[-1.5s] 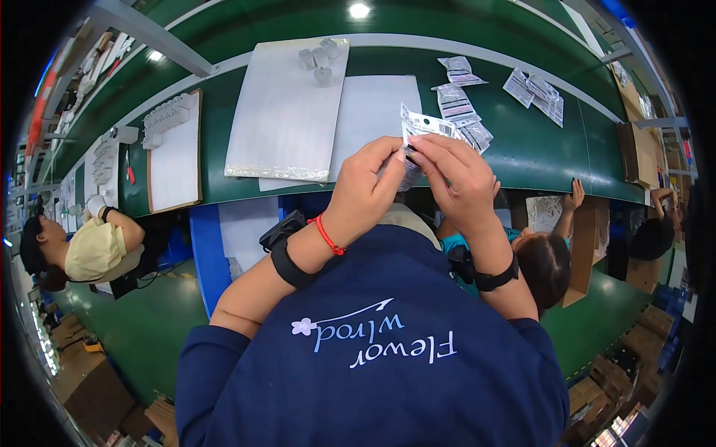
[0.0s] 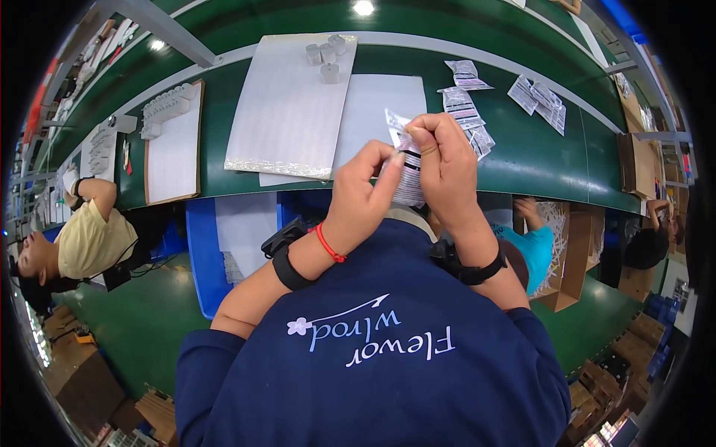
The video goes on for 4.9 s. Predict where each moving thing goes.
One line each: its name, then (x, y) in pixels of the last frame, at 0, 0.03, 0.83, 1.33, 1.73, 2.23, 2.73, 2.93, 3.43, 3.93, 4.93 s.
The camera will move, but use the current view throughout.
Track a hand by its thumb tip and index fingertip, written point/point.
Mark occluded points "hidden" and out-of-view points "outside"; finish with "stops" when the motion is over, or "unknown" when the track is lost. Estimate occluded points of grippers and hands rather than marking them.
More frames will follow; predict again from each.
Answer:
printed plastic pouch with barcode: (409, 160) (408, 159) (415, 157) (412, 165) (401, 154) (401, 159) (412, 197) (406, 181) (397, 175) (404, 181) (393, 169)
left hand: (401, 167)/(397, 165) (400, 166)/(396, 164) (409, 174)/(402, 172) (410, 172)/(396, 165) (398, 153)/(387, 150) (405, 172)/(390, 174) (403, 194)/(391, 193) (402, 182)/(395, 177) (398, 170)/(395, 161) (407, 184)/(402, 174) (398, 175)/(390, 158)
right hand: (418, 132)/(416, 132) (418, 132)/(415, 132) (418, 126)/(418, 126) (421, 148)/(413, 146) (434, 143)/(420, 126) (415, 151)/(412, 151) (430, 155)/(429, 151) (421, 160)/(415, 154) (411, 163)/(412, 155) (417, 159)/(418, 157) (415, 162)/(414, 153)

